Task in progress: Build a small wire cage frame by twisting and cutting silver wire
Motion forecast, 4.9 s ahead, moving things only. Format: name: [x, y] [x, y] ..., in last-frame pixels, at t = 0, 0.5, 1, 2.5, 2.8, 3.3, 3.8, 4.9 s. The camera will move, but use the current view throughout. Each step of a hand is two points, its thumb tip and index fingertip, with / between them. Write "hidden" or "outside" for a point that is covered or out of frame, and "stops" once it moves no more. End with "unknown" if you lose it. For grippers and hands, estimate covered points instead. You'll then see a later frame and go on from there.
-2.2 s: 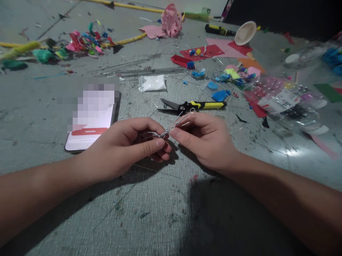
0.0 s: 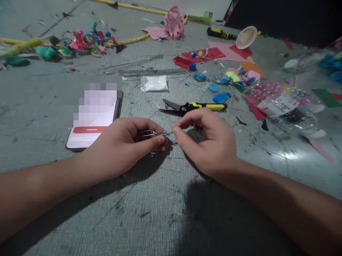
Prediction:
twisted silver wire frame: [162, 134] [164, 135] [164, 136] [163, 133] [162, 136] [160, 130] [159, 124] [166, 150]
left hand: [170, 140]/[168, 141] [170, 141]/[169, 141] [171, 142]/[170, 143] [167, 138]/[166, 138] [169, 141]/[167, 141] [165, 134]/[165, 133] [162, 128]/[160, 124] [173, 155]/[169, 155]
right hand: [177, 129]/[180, 130] [171, 129]/[185, 117] [176, 130]/[177, 124] [178, 130]/[176, 132] [181, 126]/[177, 128] [179, 132]/[177, 140] [165, 128]/[174, 135] [168, 129]/[178, 143]

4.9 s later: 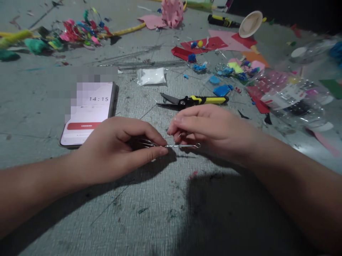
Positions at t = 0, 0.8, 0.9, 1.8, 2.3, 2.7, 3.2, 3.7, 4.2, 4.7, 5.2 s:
twisted silver wire frame: [163, 146] [162, 133] [162, 133] [162, 132] [162, 135] [162, 130] [159, 129] [161, 132] [150, 126] [152, 130] [157, 126]
left hand: [170, 151]/[166, 150] [164, 137]/[163, 141] [162, 138]/[163, 142] [162, 137]/[162, 141] [159, 138]/[159, 139] [151, 137]/[158, 140] [164, 132]/[162, 137] [158, 135]/[157, 138] [144, 98]/[148, 111] [167, 130]/[158, 125] [162, 131]/[158, 127]
right hand: [163, 123]/[175, 138] [170, 126]/[170, 126] [169, 128]/[171, 128] [173, 131]/[171, 140] [165, 129]/[170, 137] [167, 126]/[168, 134] [175, 135]/[166, 137] [169, 128]/[172, 136] [181, 118]/[176, 125] [179, 117]/[176, 120] [175, 118]/[175, 125]

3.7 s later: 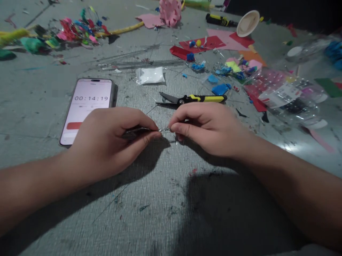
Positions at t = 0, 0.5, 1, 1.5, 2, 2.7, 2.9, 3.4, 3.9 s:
twisted silver wire frame: [161, 130] [151, 124] [152, 129] [157, 125] [158, 127] [162, 126] [164, 128] [156, 138] [159, 132]
left hand: [158, 133]/[157, 137] [144, 97]/[148, 110] [167, 129]/[158, 124] [162, 129]/[158, 125] [146, 135]/[146, 140] [164, 132]/[162, 132] [168, 134]/[165, 139] [172, 132]/[165, 134] [173, 134]/[169, 132]
right hand: [169, 127]/[171, 134] [180, 116]/[176, 123] [179, 115]/[176, 119] [175, 116]/[174, 124] [173, 120]/[170, 117] [175, 122]/[170, 126] [176, 124]/[175, 133] [176, 124]/[176, 132] [167, 121]/[168, 123]

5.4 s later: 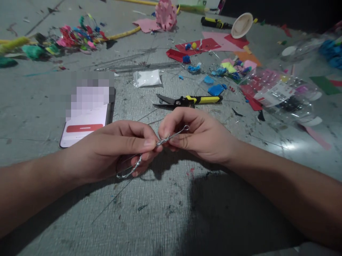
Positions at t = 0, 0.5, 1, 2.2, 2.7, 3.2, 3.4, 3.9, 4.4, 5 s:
twisted silver wire frame: [151, 149] [152, 142] [159, 134] [160, 134] [160, 135] [158, 141] [158, 141] [157, 139] [156, 134] [157, 135]
left hand: [164, 148]/[158, 154] [164, 138]/[157, 147] [159, 139]/[149, 144] [157, 140]/[154, 150] [156, 140]/[159, 149] [152, 149]/[154, 158] [152, 149]/[152, 156] [151, 147]/[152, 154] [148, 142]/[144, 153] [145, 143]/[146, 151]
right hand: [162, 143]/[168, 134] [165, 129]/[164, 123] [164, 129]/[163, 125] [159, 133]/[166, 132] [161, 135]/[163, 131] [156, 139]/[161, 137] [157, 140]/[160, 137] [156, 138]/[160, 135] [157, 135]/[160, 131] [155, 142]/[159, 135]

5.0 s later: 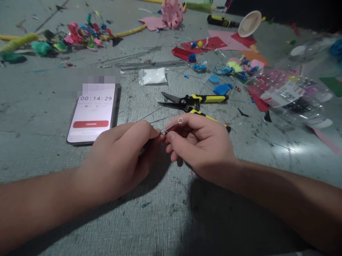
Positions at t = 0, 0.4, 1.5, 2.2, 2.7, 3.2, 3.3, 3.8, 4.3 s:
left hand: [150, 140]/[152, 148] [150, 142]/[153, 149] [157, 143]/[158, 152] [167, 140]/[161, 152] [169, 138]/[164, 148] [167, 136]/[164, 142] [168, 136]/[163, 142] [167, 132]/[165, 131] [162, 128]/[156, 118]
right hand: [161, 139]/[165, 133] [163, 136]/[165, 135] [165, 136]/[169, 140] [164, 135]/[170, 139] [166, 136]/[167, 139] [168, 126]/[169, 128] [169, 124]/[168, 126] [171, 116]/[170, 118] [188, 96]/[182, 109]

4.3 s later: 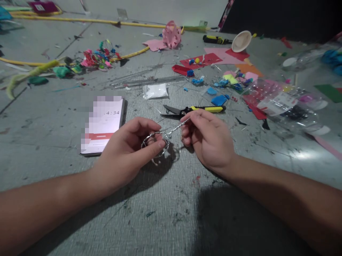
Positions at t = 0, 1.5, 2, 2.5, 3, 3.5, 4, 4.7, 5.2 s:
twisted silver wire frame: [162, 139] [153, 132] [155, 131] [157, 131] [157, 126] [162, 133] [156, 138] hidden hidden
small clear bag of white material: [156, 91] [156, 91] [156, 91] [156, 91] [156, 91] [156, 91] [156, 91] [152, 92] [166, 94]
left hand: [165, 140]/[159, 131] [160, 132]/[156, 134] [162, 134]/[157, 136] [167, 136]/[164, 131] [166, 133]/[161, 133] [166, 138]/[161, 124] [158, 137]/[150, 120] [165, 152]/[166, 147] [159, 136]/[155, 118]
right hand: [187, 111]/[182, 122] [165, 149]/[168, 154] [165, 147]/[168, 154] [166, 143]/[168, 150] [165, 142]/[168, 148] [163, 151]/[169, 160] [162, 154]/[166, 157] [157, 104]/[152, 90] [158, 101]/[160, 104]

